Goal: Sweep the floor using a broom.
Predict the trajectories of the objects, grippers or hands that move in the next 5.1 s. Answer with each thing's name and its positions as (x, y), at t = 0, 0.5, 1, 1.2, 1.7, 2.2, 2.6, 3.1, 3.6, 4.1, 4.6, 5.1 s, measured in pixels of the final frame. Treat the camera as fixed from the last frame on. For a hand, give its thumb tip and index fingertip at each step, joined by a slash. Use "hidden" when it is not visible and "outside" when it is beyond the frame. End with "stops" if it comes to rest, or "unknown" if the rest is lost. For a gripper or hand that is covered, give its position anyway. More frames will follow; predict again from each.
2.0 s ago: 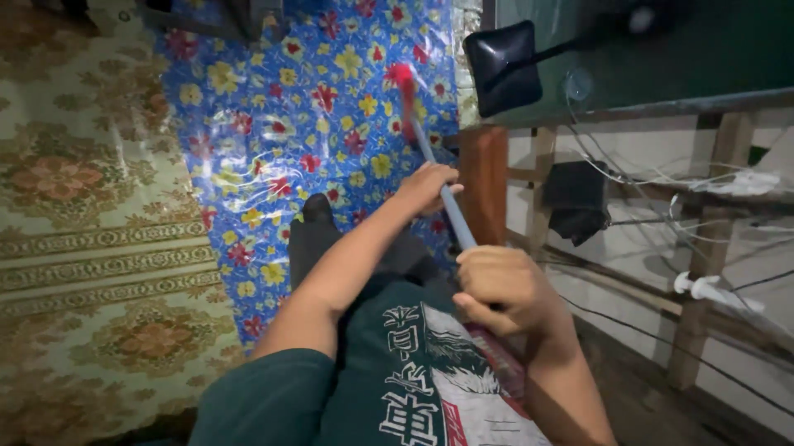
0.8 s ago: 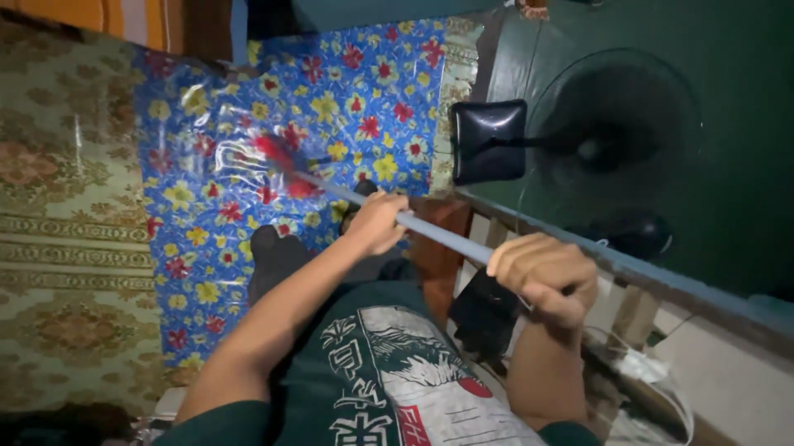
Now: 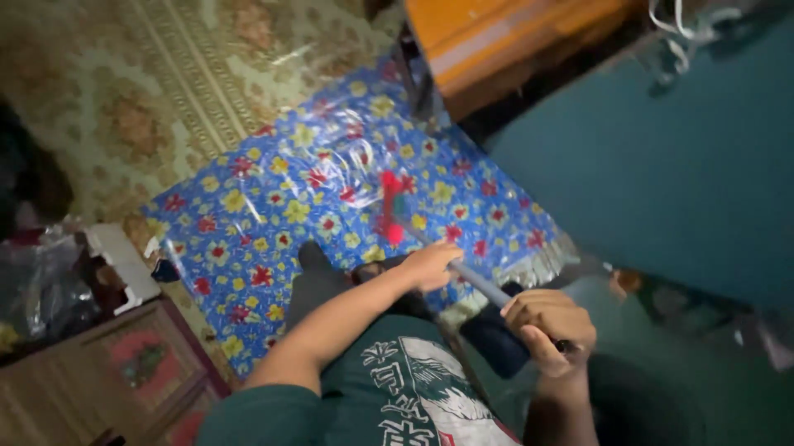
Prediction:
red broom with gray handle: (449, 261) (366, 264) (269, 308) (233, 314) (225, 315) (271, 254) (373, 154) (297, 169) (293, 145) (153, 184) (129, 168) (150, 127)
left hand: (454, 275)/(460, 263) (434, 271)/(431, 265) (331, 297)/(333, 286) (287, 297)/(287, 296) (284, 294)/(282, 289) (334, 239)/(324, 237) (408, 175)/(398, 166) (338, 178)/(339, 169) (359, 152)/(354, 157) (234, 184)/(235, 186) (225, 175)/(225, 182) (234, 144)/(234, 150)
right hand: (524, 330)/(534, 341) (508, 369)/(508, 375) (301, 360)/(318, 364) (270, 332)/(285, 340) (272, 308)/(279, 321) (335, 245)/(347, 269) (333, 177)/(352, 185) (393, 117)/(395, 143) (255, 172)/(296, 177) (150, 149)/(187, 170) (36, 164)/(87, 177) (124, 59)/(164, 94)

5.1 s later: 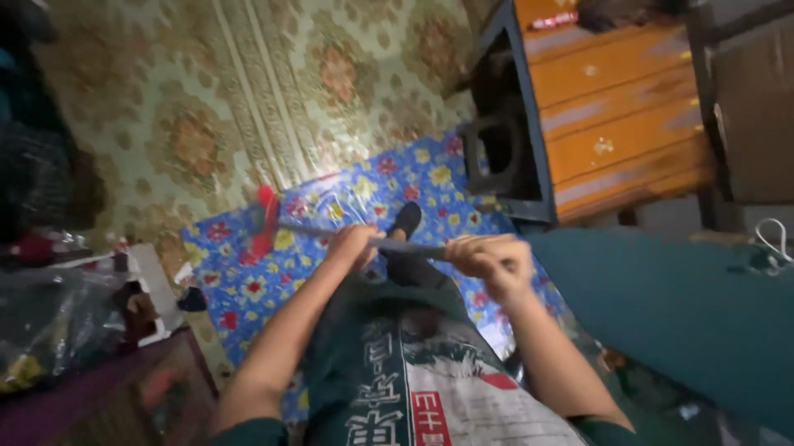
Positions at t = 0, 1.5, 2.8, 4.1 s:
red broom with gray handle: (357, 240) (461, 130) (303, 82) outside
left hand: (381, 239)/(375, 241) (485, 153)/(474, 158) (341, 119)/(342, 117) outside/(419, 0)
right hand: (478, 259)/(479, 277) (561, 121)/(574, 147) (411, 18)/(421, 58) outside

